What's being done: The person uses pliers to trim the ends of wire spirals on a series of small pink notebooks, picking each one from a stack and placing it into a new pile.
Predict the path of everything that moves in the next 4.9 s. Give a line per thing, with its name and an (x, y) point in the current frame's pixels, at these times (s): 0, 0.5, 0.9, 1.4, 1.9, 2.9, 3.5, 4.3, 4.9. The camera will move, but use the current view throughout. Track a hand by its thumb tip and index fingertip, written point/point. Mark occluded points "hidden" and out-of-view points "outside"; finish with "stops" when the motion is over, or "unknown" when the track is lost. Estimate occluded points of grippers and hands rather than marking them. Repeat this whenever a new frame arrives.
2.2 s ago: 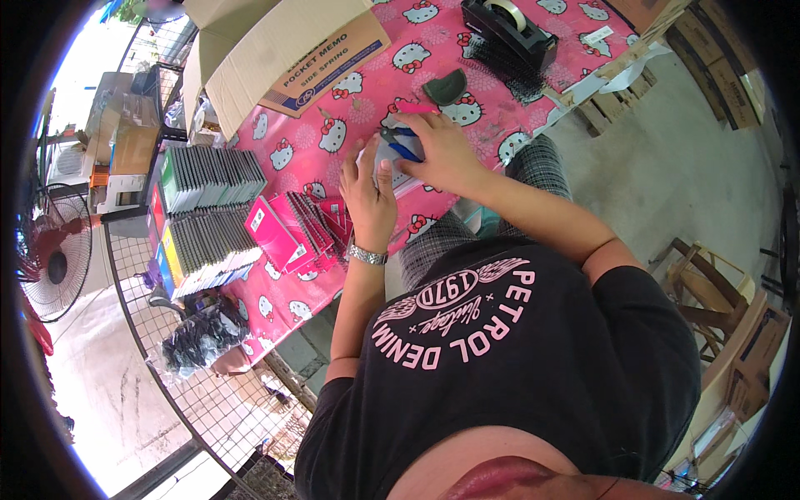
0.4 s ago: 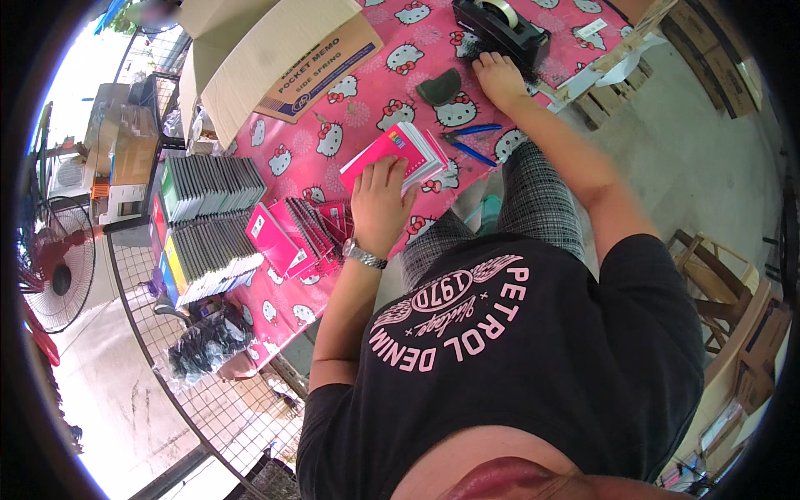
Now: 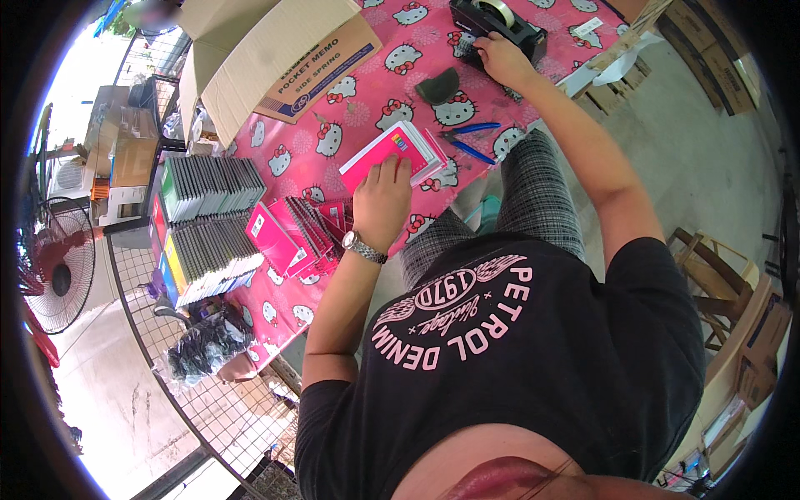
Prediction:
dark green rubber pad: (438, 87) (438, 87) (438, 87) (438, 87) (438, 87) (413, 125) (402, 126) (428, 105) (446, 92)
black wire spiral: (475, 50) (448, 90) (442, 104) (433, 126) (427, 133) (429, 146) (423, 140) (395, 128) (385, 154)
left hand: (405, 179)/(406, 161) (375, 159)/(376, 144) (383, 149)/(378, 133) (396, 156)/(390, 144) (401, 156)/(395, 139) (415, 163)/(389, 150) (411, 152)/(381, 139) (375, 148)/(360, 135) (374, 170)/(366, 157)
right hand: (480, 51)/(477, 45) (456, 92)/(443, 90) (404, 148)/(395, 119) (423, 138)/(401, 131) (423, 151)/(408, 133) (432, 138)/(400, 134) (420, 123)/(391, 124) (399, 137)/(403, 116) (389, 162)/(392, 145)

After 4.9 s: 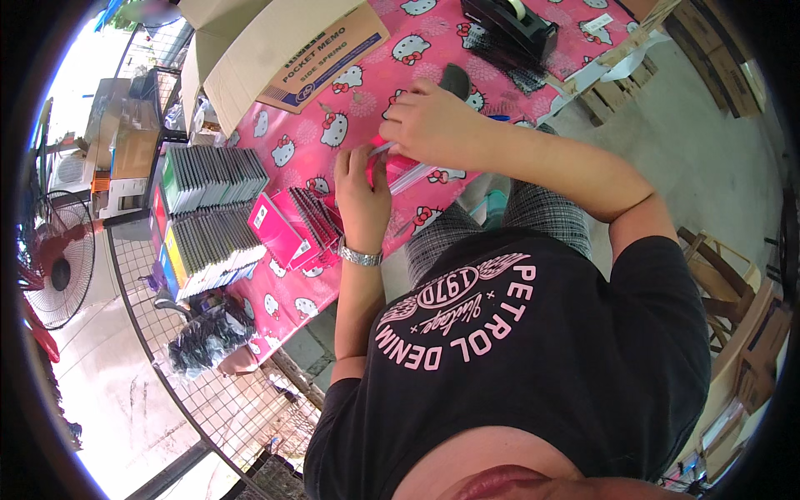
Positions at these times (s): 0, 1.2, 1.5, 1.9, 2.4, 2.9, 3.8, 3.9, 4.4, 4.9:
blue-handled pliers: (498, 119) (498, 119) (498, 119) (498, 119) (427, 152) (401, 186) (479, 140) stops
dark green rubber pad: (455, 82) (415, 105) (413, 105) (451, 84) stops
small pink notebook: (390, 156) (400, 146) (397, 146) (396, 128) (396, 129) (377, 128) (278, 228) stops
black wire spiral: (391, 145) (416, 133) (407, 135) (391, 108) (392, 107) (373, 116) (294, 222) stops
black wire spiral: hidden hidden hidden hidden hidden hidden hidden (486, 49) (467, 53) (467, 99)
left hand: (380, 161)/(372, 148) (399, 146)/(379, 134) (394, 146)/(375, 135) (363, 136)/(357, 131) (364, 142)/(359, 135) (350, 164)/(342, 151) (377, 164)/(368, 143) (415, 166)/(412, 147) stops
right hand: (396, 153)/(399, 136) (428, 119)/(398, 119) (431, 116)/(399, 115) (461, 115)/(459, 80) (448, 178)/(439, 127) (407, 190)/(387, 162) (496, 58)/(495, 52) (494, 53)/(495, 49) (478, 64)/(462, 44) (470, 117)/(450, 98)

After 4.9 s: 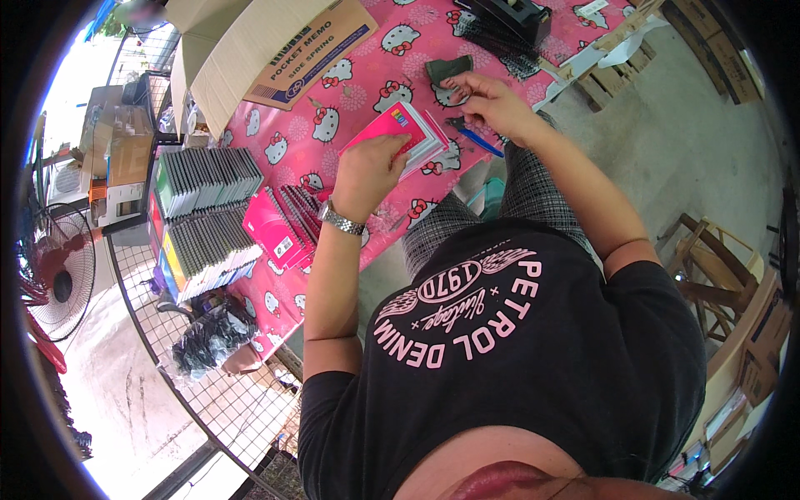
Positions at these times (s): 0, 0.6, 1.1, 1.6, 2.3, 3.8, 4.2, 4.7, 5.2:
blue-handled pliers: (472, 134) (472, 134) (472, 134) (472, 134) (472, 134) (472, 134) (472, 134) (472, 134) (390, 160)
dark green rubber pad: (448, 70) (448, 70) (448, 70) (448, 70) (448, 70) (404, 95) (382, 98) (440, 75) (442, 74)
black wire spiral: (460, 87) (454, 89) (422, 115) (421, 117) (411, 142) (412, 127) (380, 127) (375, 104) (376, 104)
left hand: (407, 156)/(408, 137) (377, 144)/(378, 124) (385, 141)/(390, 121) (394, 138)/(389, 123) (402, 152)/(395, 137) (399, 142)/(374, 125) (374, 141)/(353, 127) (345, 138)/(341, 133) (350, 140)/(344, 133)
right hand: (463, 106)/(442, 87) (461, 100)/(439, 82) (419, 125)/(397, 108) (423, 127)/(403, 117) (408, 124)/(405, 116) (407, 125)/(395, 115) (377, 117)/(373, 117) (452, 117)/(453, 79) (407, 171)/(390, 131)

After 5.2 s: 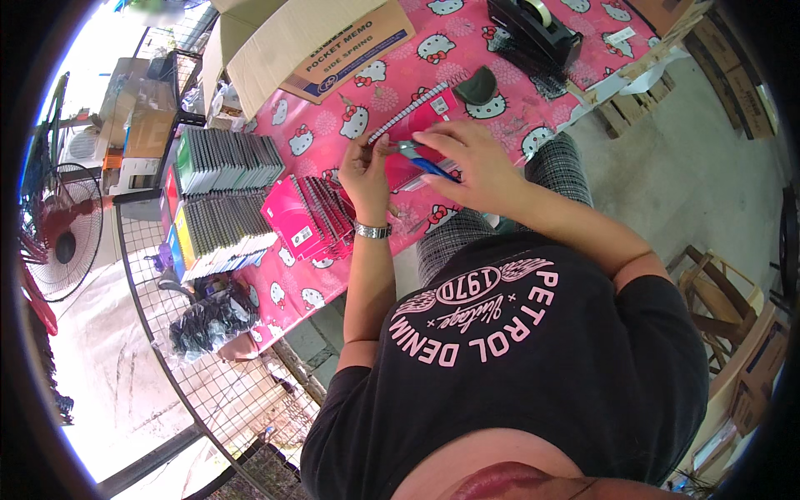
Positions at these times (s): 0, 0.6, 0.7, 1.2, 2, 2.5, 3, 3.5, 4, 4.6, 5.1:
blue-handled pliers: (422, 161) (402, 162) (403, 165) (440, 135) (508, 138) stops
dark green rubber pad: (475, 86) (475, 86) (475, 86) (475, 86) (475, 86) (475, 86) (475, 86) (475, 86) (475, 86) (456, 113) (451, 103)
small pink notebook: (415, 125) (403, 115) (390, 116) (319, 142) (290, 212) stops
small pink notebook: hidden (420, 133) (420, 133) (420, 133) (420, 133) (413, 139) (405, 137) (406, 138) (408, 146) (421, 146) (417, 147)
black wire spiral: (411, 107) (399, 111) (386, 109) (301, 144) (307, 206) stops
black wire spiral: hidden hidden hidden hidden (502, 49) (491, 64) (448, 113) (447, 126) (436, 142) (454, 142) (449, 141)
left hand: (382, 139)/(376, 131) (372, 155)/(368, 145) (372, 158)/(365, 147) (306, 183)/(301, 182) (419, 174)/(411, 155) (424, 162)/(428, 150) (421, 141)/(421, 124) (424, 139)/(419, 124) (431, 150)/(425, 135) (442, 151)/(419, 134) (438, 152)/(414, 132)
right hand: (436, 175)/(424, 134) (413, 178)/(402, 160) (414, 183)/(402, 151) (442, 145)/(431, 124) (513, 53)/(514, 50) (494, 73)/(483, 64) (451, 124)/(438, 105) (446, 129)/(431, 121) (436, 142)/(435, 125) (453, 127)/(437, 120) (444, 114)/(423, 110)

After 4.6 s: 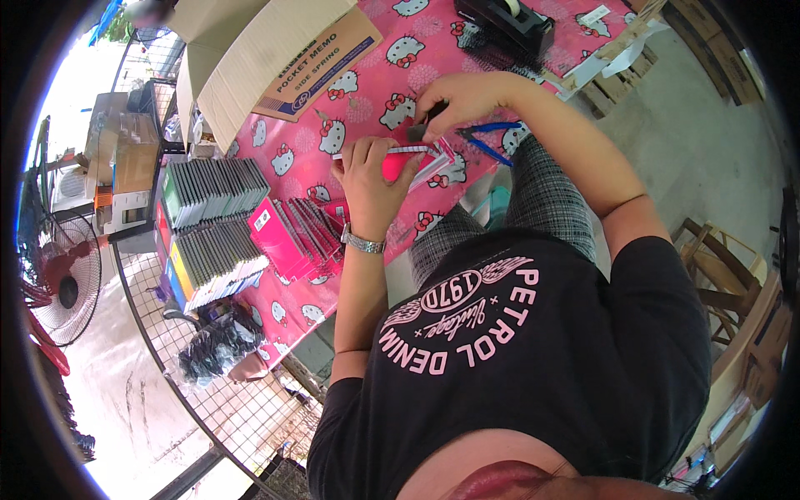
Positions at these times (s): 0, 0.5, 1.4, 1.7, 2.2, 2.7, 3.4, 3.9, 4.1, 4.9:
blue-handled pliers: (484, 137) (484, 137) (484, 137) (484, 137) (484, 137) (484, 137) (485, 143) (385, 178) (398, 197) (495, 128)
dark green rubber pad: (428, 120) (419, 111) (449, 80) (448, 88) (403, 127) (391, 124) (450, 81) stops
small pink notebook: (394, 160) (390, 161) (384, 164) (390, 150) (390, 156) (390, 157) (395, 137) (393, 128) (386, 127) (262, 235)
black wire spiral: (429, 149) (425, 148) (397, 149) (428, 135) (421, 141) (411, 141) (394, 109) (390, 111) (385, 111) (321, 184)
left hand: (418, 160)/(393, 145) (415, 160)/(388, 144) (395, 160)/(382, 146) (401, 149)/(382, 137) (402, 154)/(380, 140) (381, 157)/(364, 143) (361, 150)/(357, 146) (364, 156)/(354, 143) (363, 162)/(353, 149) (272, 182)/(256, 163)
right hand: (425, 135)/(410, 127) (414, 124)/(393, 121) (402, 161)/(414, 145) (449, 97)/(446, 77) (421, 132)/(390, 122) (409, 124)/(383, 128) (488, 159)/(482, 130) (400, 195)/(384, 157) (390, 193)/(383, 184) (457, 159)/(435, 124)

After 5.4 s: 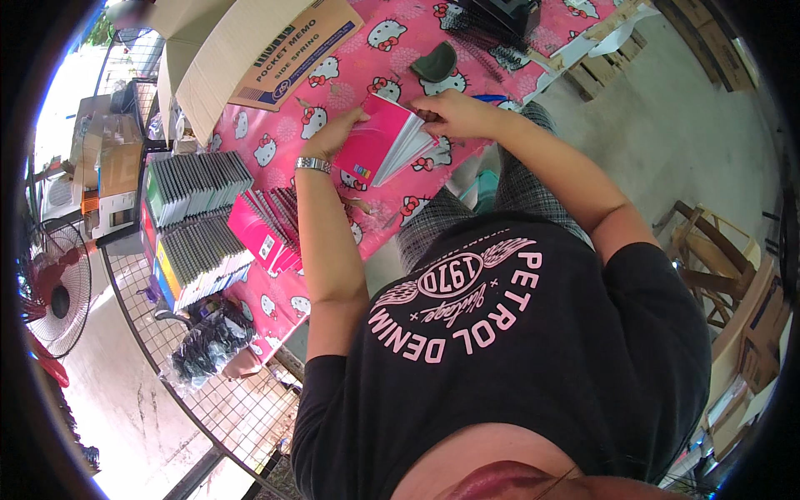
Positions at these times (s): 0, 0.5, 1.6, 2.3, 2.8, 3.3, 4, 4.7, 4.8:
small pink notebook: hidden hidden hidden (377, 140) (374, 139) (364, 127) (363, 140) stops
stack of unbound pink notebooks: (381, 140) (380, 144) (373, 150) (393, 150) (403, 147) stops
black wire spiral: hidden hidden hidden hidden (456, 37) (466, 22) (420, 109) stops
left hand: (366, 111)/(374, 119) (358, 117)/(365, 121) (337, 128)/(337, 123) (385, 160)/(325, 148) (394, 161)/(394, 142) (364, 127)/(362, 112) (384, 138)/(374, 125) stops
right hand: (427, 136)/(411, 111) (425, 142)/(413, 118) (416, 138)/(413, 120) (389, 129)/(403, 86) (449, 40)/(461, 33) (472, 27)/(461, 14) (415, 116)/(394, 106) stops

